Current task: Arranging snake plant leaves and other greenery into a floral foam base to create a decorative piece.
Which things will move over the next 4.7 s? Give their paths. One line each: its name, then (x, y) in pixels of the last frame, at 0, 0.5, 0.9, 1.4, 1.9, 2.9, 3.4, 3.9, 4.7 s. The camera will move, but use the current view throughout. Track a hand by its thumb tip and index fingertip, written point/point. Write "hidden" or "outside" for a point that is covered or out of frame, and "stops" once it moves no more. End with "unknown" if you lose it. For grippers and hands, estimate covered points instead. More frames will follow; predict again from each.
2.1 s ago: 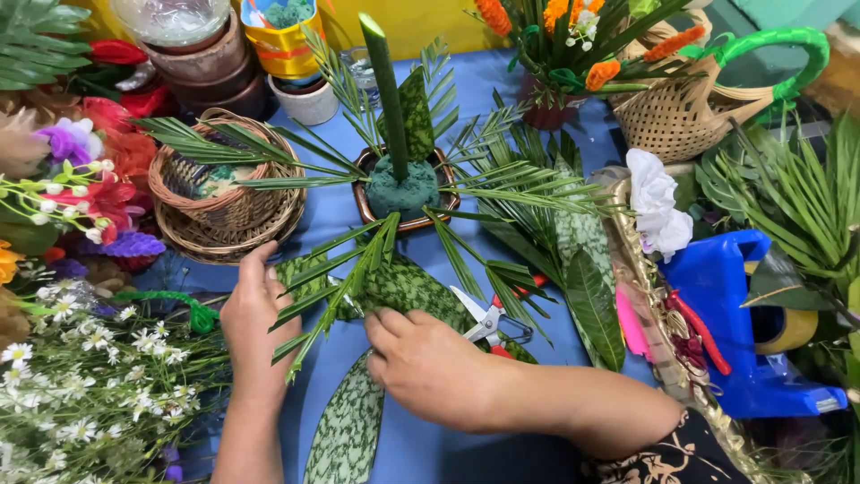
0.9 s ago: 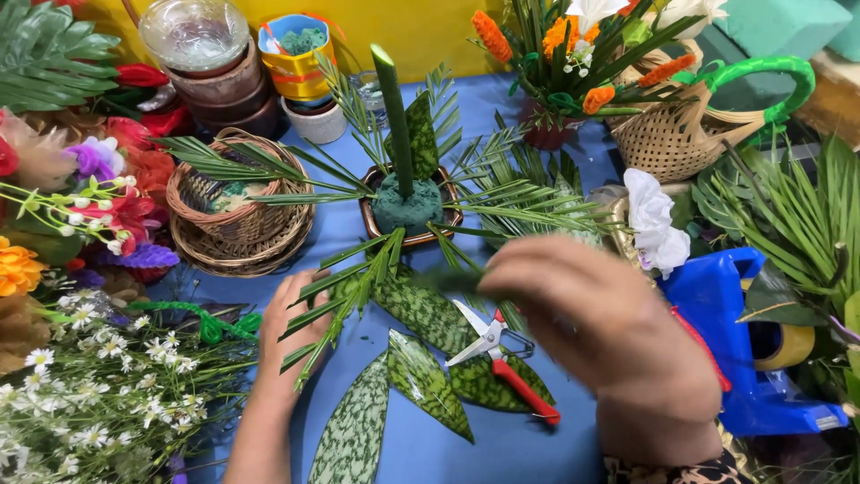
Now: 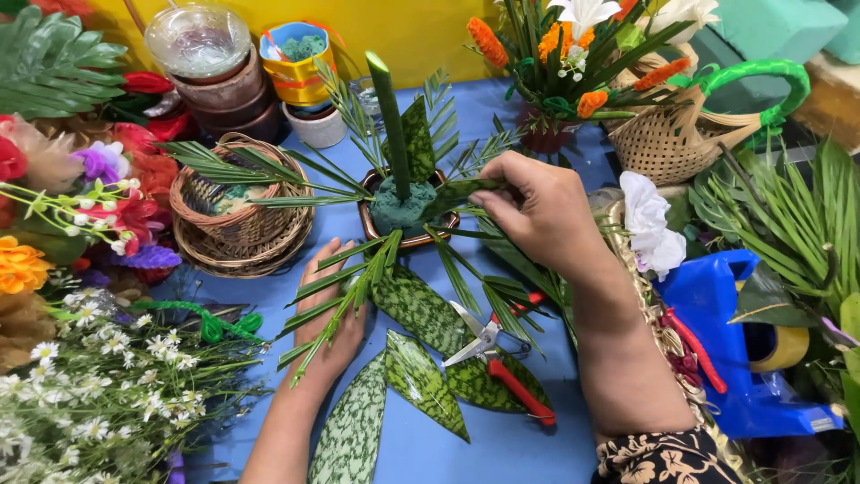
left hand: (358, 283)/(352, 242) (386, 271)/(361, 217) (408, 266)/(374, 202) (411, 261)/(383, 202) stops
right hand: (483, 194)/(480, 184) (476, 192)/(475, 185) (461, 197)/(460, 192) (471, 184)/(455, 179) (460, 192)/(444, 186) (444, 194)/(434, 188) (451, 186)/(439, 185) (445, 194)/(434, 189) (439, 196)/(428, 192)

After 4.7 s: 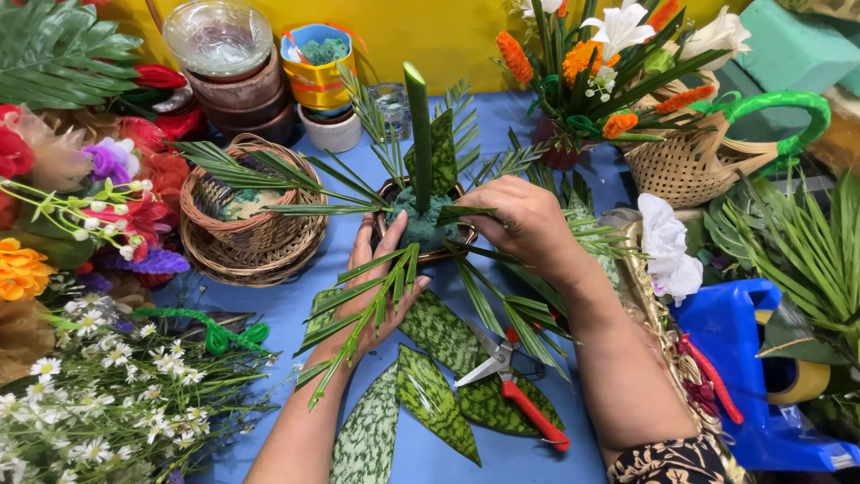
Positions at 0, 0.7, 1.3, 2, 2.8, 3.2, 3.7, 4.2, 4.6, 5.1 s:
short mottled snake plant leaf piece: (465, 212) (461, 221) (463, 222) (457, 229) (460, 231) (470, 213) (460, 218) (457, 223) stops
right hand: (463, 210)/(454, 207) (457, 218)/(449, 216) (455, 219)/(447, 217) (452, 229)/(445, 221) (457, 225)/(447, 223) (469, 209)/(453, 207) (460, 216)/(447, 211) stops

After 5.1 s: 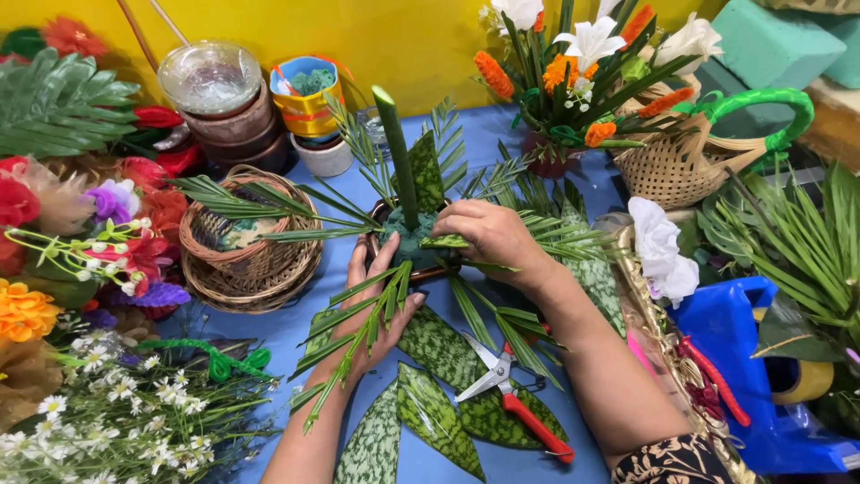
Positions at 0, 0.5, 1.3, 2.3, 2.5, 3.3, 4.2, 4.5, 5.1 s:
short mottled snake plant leaf piece: (446, 242) (449, 253) (447, 253) (447, 253) (447, 253) (447, 253) (478, 218) (477, 221) (469, 223)
right hand: (447, 238)/(435, 233) (464, 238)/(436, 228) (440, 187)/(438, 168) (423, 197)/(445, 199) (423, 201)/(443, 199) (472, 205)/(457, 198) (472, 222)/(456, 217) (477, 224)/(456, 223) (467, 227)/(448, 224)

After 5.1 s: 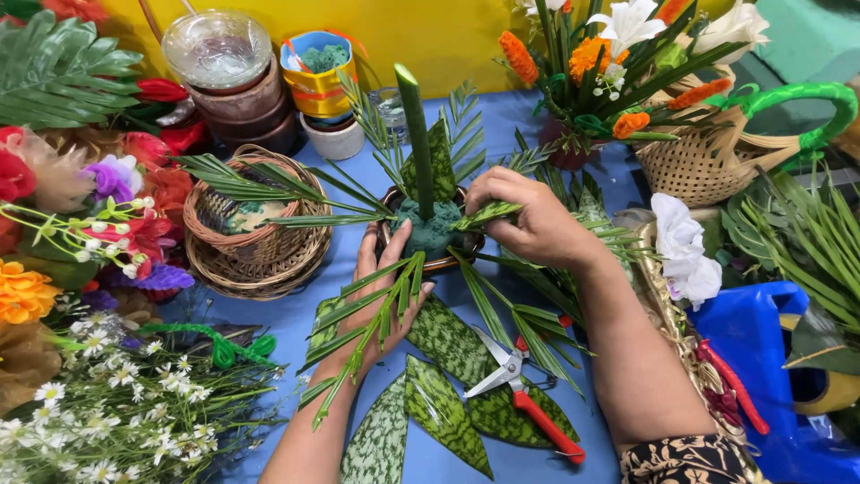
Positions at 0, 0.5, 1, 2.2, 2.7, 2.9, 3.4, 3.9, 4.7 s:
short mottled snake plant leaf piece: (488, 214) (476, 206) (486, 217) (481, 220) (472, 222) (471, 222) (470, 224) (478, 234) (489, 215)
right hand: (487, 217)/(467, 214) (472, 213)/(458, 205) (470, 223)/(460, 213) (469, 218)/(463, 217) (466, 217)/(455, 218) (464, 217)/(452, 219) (459, 217)/(446, 220) (482, 241)/(450, 226) (476, 216)/(473, 216)

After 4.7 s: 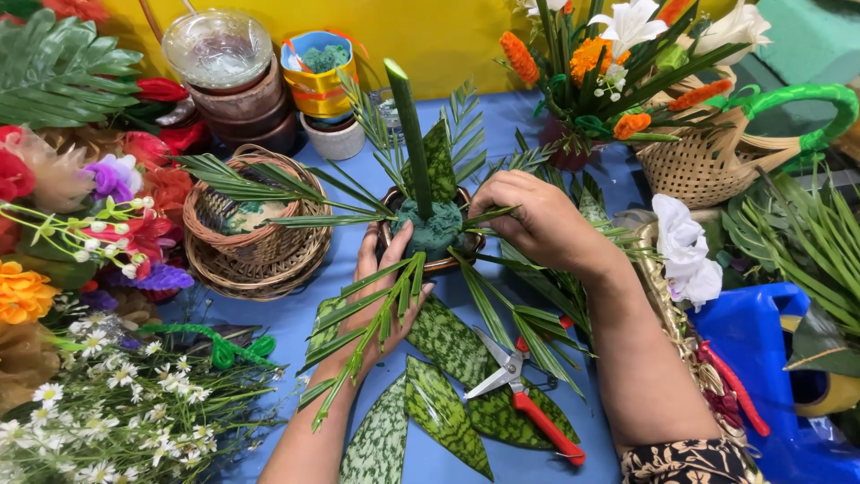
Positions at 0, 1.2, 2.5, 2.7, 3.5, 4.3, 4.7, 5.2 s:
short mottled snake plant leaf piece: (489, 215) (487, 217) (485, 217) (484, 218) (473, 211) (481, 190) (477, 189) (495, 198)
right hand: (476, 216)/(473, 216) (480, 217)/(468, 216) (478, 214)/(466, 214) (478, 217)/(467, 216) (473, 214)/(474, 210) (503, 184)/(505, 168) (513, 206)/(487, 179) (511, 209)/(502, 187)

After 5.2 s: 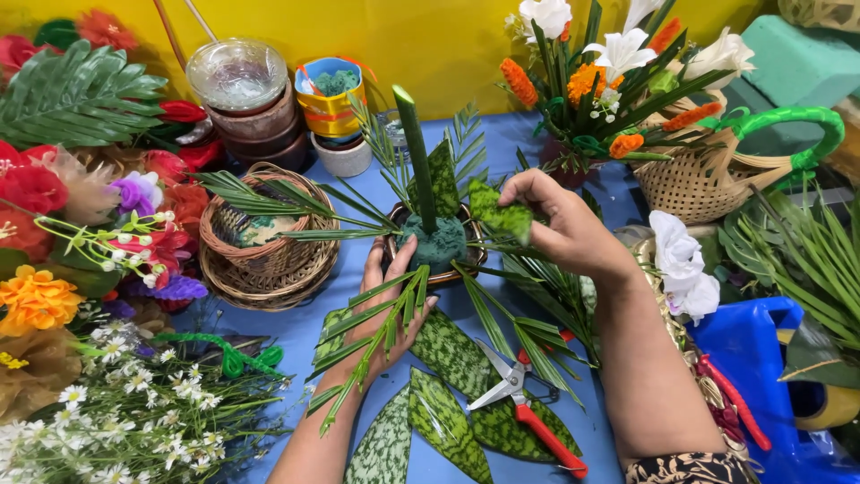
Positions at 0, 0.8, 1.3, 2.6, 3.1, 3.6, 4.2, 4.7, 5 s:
short mottled snake plant leaf piece: (497, 214) (483, 236) (483, 234) (485, 228) (499, 220) (509, 198) (499, 222) (483, 217) (473, 234)
right hand: (512, 224)/(503, 203) (498, 227)/(483, 231) (494, 227)/(478, 232) (488, 225)/(477, 230) (499, 219)/(486, 220) (523, 191)/(520, 176) (508, 209)/(488, 205) (488, 229)/(477, 232) (483, 235)/(469, 233)

